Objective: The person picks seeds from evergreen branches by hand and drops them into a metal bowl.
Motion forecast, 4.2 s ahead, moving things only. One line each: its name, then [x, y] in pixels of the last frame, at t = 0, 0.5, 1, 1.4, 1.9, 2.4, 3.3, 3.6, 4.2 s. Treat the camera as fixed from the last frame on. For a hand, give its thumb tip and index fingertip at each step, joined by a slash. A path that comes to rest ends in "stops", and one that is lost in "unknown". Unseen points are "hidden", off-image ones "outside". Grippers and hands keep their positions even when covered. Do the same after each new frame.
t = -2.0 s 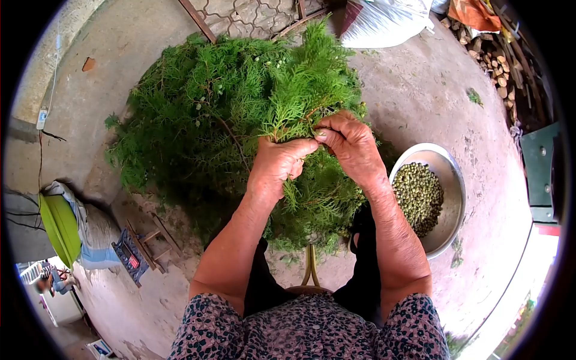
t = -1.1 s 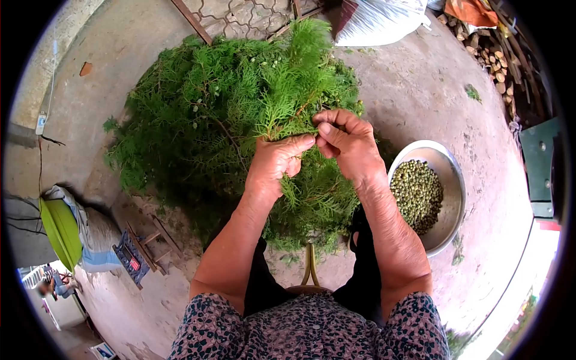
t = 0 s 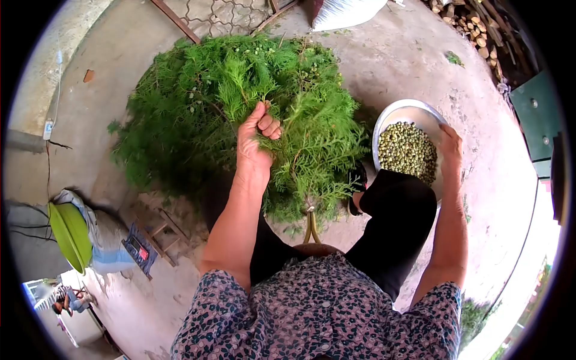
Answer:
small evergreen branch: [279, 126] [289, 146] [286, 151] [343, 160] hidden hidden hidden hidden hidden
large evergreen branch with woody stem: [230, 127] [230, 127] [230, 127] [230, 127] [230, 127] [230, 127] [230, 127] [230, 127] [246, 154]
left hand: [260, 101]/[267, 105] [272, 113]/[279, 114] [262, 132]/[268, 129] [251, 132]/[266, 135] [251, 136]/[257, 135] [213, 122]/[218, 122] [158, 148]/[164, 143] [157, 149]/[161, 144] [214, 149]/[208, 141]
right hand: [443, 132]/[440, 124] [385, 174]/[386, 158] [330, 199]/[340, 187] [381, 192]/[381, 203] [505, 298]/[503, 296] [419, 151]/[416, 144] [260, 134]/[257, 129] [252, 125]/[256, 111] [268, 150]/[270, 143]

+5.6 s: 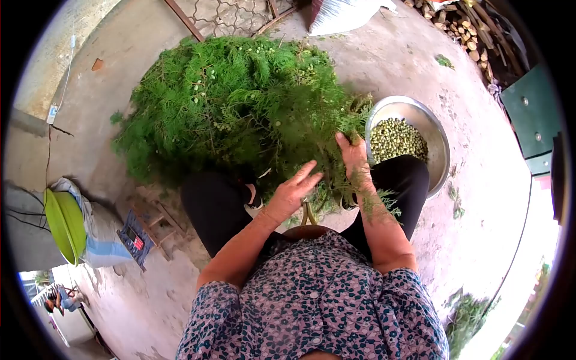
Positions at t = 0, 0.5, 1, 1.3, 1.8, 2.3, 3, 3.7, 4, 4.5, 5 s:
large evergreen branch with woody stem: [328, 139] [289, 156] [288, 167] stops
handful of green seeds: hidden hidden hidden hidden hidden hidden hidden hidden hidden [316, 160] [308, 169]
left hand: [305, 188]/[316, 176] [288, 150]/[285, 149] [278, 157]/[277, 153] [282, 158]/[282, 152] [292, 164]/[294, 165] [295, 164]/[295, 163] [297, 165]/[295, 165] [295, 163]/[293, 163] [296, 164]/[293, 170] [293, 159]/[294, 162] [299, 162]/[297, 163]
right hand: [338, 131]/[339, 131] [307, 176]/[300, 155] [304, 164]/[302, 156] [308, 153]/[306, 140] [299, 163]/[299, 151] [306, 146]/[307, 148] [303, 153]/[301, 153] [305, 160]/[305, 152] [302, 159]/[301, 156] [319, 147]/[314, 147] [314, 149]/[309, 161]

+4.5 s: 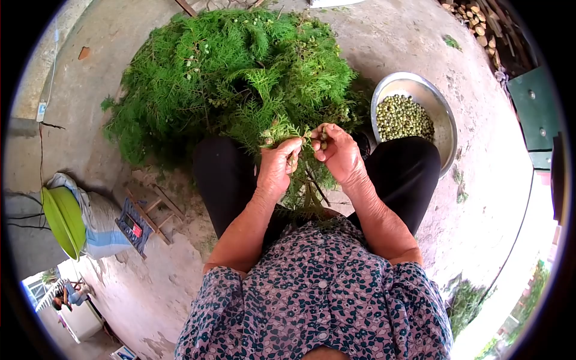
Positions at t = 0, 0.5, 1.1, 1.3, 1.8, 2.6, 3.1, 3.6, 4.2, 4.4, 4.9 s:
large evergreen branch with woody stem: [292, 147] [293, 149] [293, 150] [294, 150] [292, 152] [295, 154] [295, 154] [298, 154] [302, 152] [306, 149] [294, 156]
handful of green seeds: [323, 141] [315, 151] [329, 135] [334, 132] [317, 143] [321, 146] [324, 152] [336, 144] [332, 161] hidden hidden
left hand: [298, 140]/[299, 142] [305, 143]/[303, 143] [312, 150]/[312, 144] [308, 144]/[312, 141] [303, 148]/[305, 135] [307, 148]/[305, 149] [310, 149]/[304, 148] [308, 147]/[305, 147] [313, 145]/[311, 148] [314, 143]/[314, 147] [304, 153]/[307, 135]
right hand: [327, 127]/[321, 127] [322, 128]/[315, 141] [318, 136]/[317, 135] [326, 130]/[323, 130] [307, 146]/[306, 147] [322, 140]/[318, 138] [323, 135]/[321, 140] [340, 129]/[332, 136] [326, 140]/[323, 146] [364, 125]/[359, 129] [411, 117]/[406, 115]

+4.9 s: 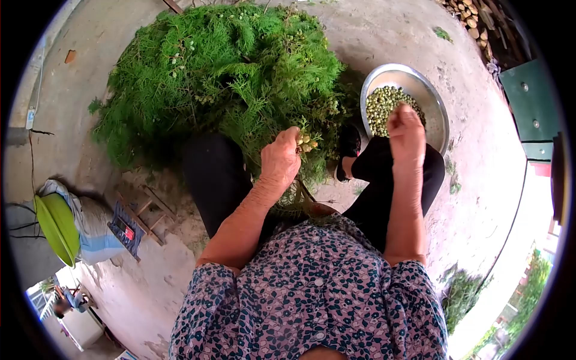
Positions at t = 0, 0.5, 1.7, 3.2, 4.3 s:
left hand: [293, 148]/[296, 130] [291, 151]/[295, 138] [290, 144]/[290, 141] [289, 146]/[289, 143] [278, 123]/[286, 129]
right hand: [403, 109]/[398, 106] [306, 153]/[307, 141] [323, 137]/[317, 147] [333, 135]/[329, 138] [432, 105]/[443, 96]

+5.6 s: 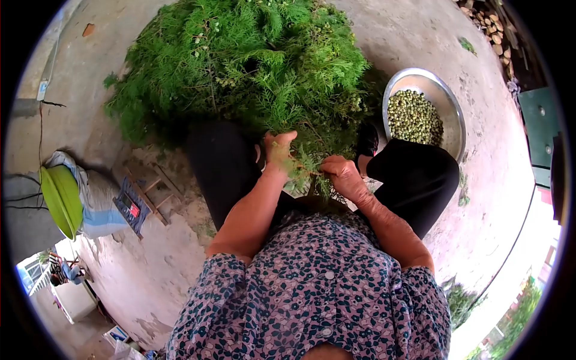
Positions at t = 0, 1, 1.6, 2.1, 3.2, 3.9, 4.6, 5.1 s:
large evergreen branch with woody stem: [301, 153] [310, 137] [311, 136] [316, 137] [317, 130] [329, 122] [384, 111] [370, 99]
left hand: [292, 131]/[283, 127] [307, 127]/[312, 126] [312, 128]/[313, 125] [320, 136]/[321, 138] [322, 146]/[322, 142] [351, 161]/[354, 146] [343, 146]/[341, 133] [333, 57]/[331, 52]
right hand: [328, 171]/[323, 166] [331, 128]/[326, 123] [323, 128]/[321, 122] [334, 138]/[328, 128] [338, 136]/[331, 131] [346, 167]/[343, 156] [381, 124]/[368, 141] [370, 145]/[358, 156]

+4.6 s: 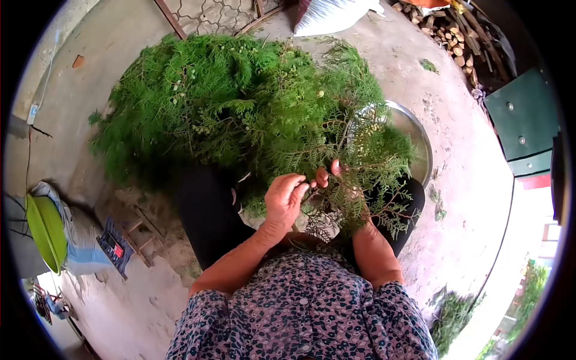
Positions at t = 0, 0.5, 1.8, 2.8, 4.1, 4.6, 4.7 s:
large evergreen branch with woody stem: [340, 148] [325, 140] [288, 149] [257, 142] [272, 101] [310, 117] [313, 114]
left hand: [306, 185]/[303, 173] [291, 107]/[290, 101] [268, 115]/[272, 110] [195, 86]/[199, 86] [219, 88]/[218, 78] [257, 146]/[260, 142] [258, 147]/[261, 144]
right hand: [338, 161]/[328, 178] [328, 181]/[319, 192] [298, 199]/[286, 201] [300, 197]/[297, 189] [316, 184]/[315, 171] [321, 165]/[320, 160] [326, 163]/[324, 158]

